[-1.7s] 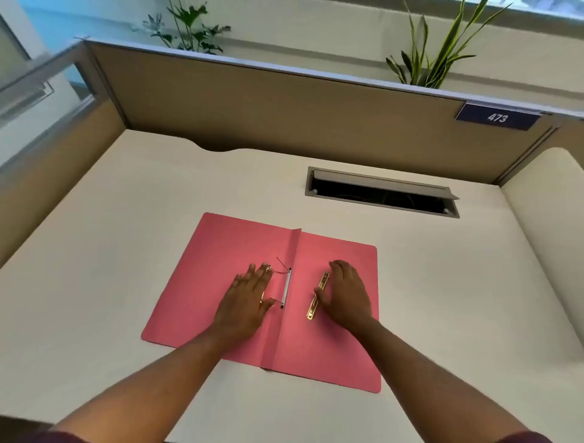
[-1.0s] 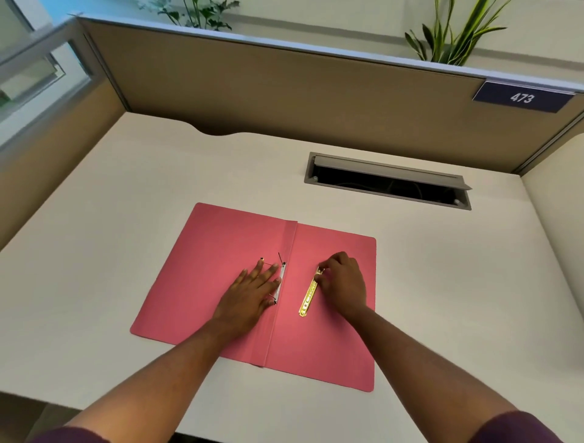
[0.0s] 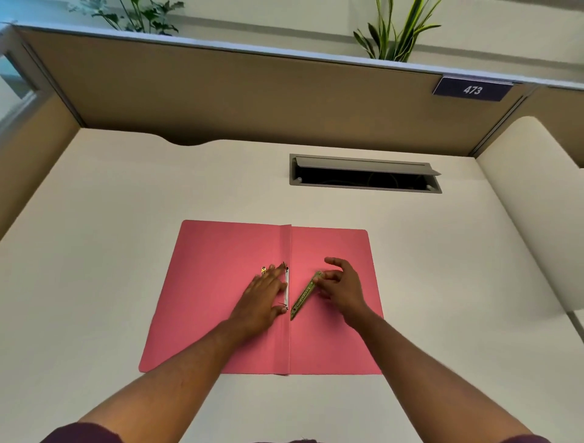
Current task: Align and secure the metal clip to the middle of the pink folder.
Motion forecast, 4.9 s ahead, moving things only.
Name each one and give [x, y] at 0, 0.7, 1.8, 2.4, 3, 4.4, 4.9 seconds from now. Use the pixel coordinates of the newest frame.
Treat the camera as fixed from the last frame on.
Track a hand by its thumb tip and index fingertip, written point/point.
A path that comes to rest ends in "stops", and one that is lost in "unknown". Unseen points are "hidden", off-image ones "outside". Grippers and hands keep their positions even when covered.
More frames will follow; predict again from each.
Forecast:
gold metal clip bar: [306, 295] [303, 291] [300, 291] [303, 287] [306, 289] [297, 286] [293, 296]
left hand: [288, 308]/[287, 281] [288, 306]/[291, 279] [291, 306]/[295, 276] [288, 308]/[293, 297] [297, 310]/[296, 309] [295, 309]/[296, 290] [285, 298]/[293, 288]
right hand: [316, 282]/[325, 263] [302, 279]/[300, 269] [297, 281]/[298, 277] [305, 291]/[304, 286] [313, 296]/[309, 294] [302, 299]/[305, 293] [293, 306]/[295, 300]

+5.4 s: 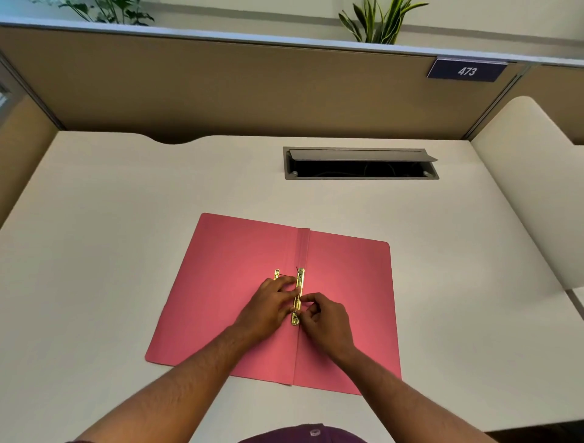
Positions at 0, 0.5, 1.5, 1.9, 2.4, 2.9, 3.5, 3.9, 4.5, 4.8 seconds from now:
left hand: [293, 307]/[301, 289] [296, 298]/[301, 288] [302, 297]/[302, 291] [303, 299]/[303, 289] [306, 300]/[303, 288] stops
right hand: [301, 313]/[300, 301] [299, 320]/[310, 288] [307, 320]/[303, 316] [309, 321]/[306, 318] [305, 320]/[302, 320] [311, 326]/[309, 325] [297, 267]/[292, 260] [299, 263]/[299, 260] stops

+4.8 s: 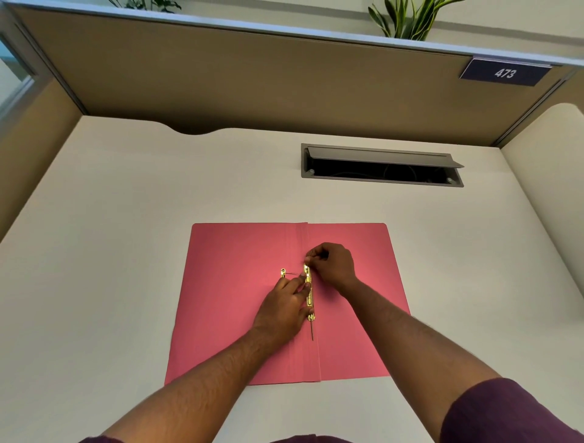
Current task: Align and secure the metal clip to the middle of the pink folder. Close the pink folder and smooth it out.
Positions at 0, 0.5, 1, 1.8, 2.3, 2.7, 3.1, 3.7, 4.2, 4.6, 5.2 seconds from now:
pink folder: [306, 297] [306, 297] [306, 297] [306, 297] [297, 296] [301, 311] [314, 327] [349, 300] [359, 301] [357, 301] [350, 291]
left hand: [311, 307]/[309, 282] [311, 308]/[308, 285] [310, 307]/[309, 284] [227, 312]/[207, 296] [192, 313]/[170, 307] [166, 286]/[176, 295] [245, 292]/[254, 300] [324, 290]/[317, 272] [330, 307]/[319, 281] [327, 313]/[321, 280] [318, 290]/[306, 288]
right hand: [307, 261]/[309, 260] [306, 263]/[306, 259] [318, 268]/[320, 256] [317, 322]/[313, 300] [309, 319]/[307, 297] [323, 336]/[318, 307] [336, 345]/[328, 316] [388, 311]/[387, 297] [431, 292]/[409, 300] [411, 304]/[414, 295] [401, 290]/[405, 284]

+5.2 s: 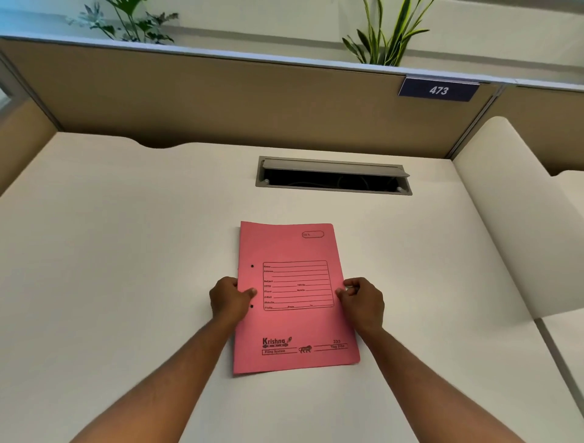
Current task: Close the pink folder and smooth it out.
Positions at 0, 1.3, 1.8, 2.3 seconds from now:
pink folder: [293, 293] [205, 234] [199, 196] [214, 188]
left hand: [256, 290]/[246, 288] [155, 225]/[159, 224] [159, 185]/[155, 187] [180, 173]/[172, 174]
right hand: [339, 291]/[344, 285] [238, 236]/[242, 236] [223, 196]/[233, 198] [237, 187]/[250, 192]

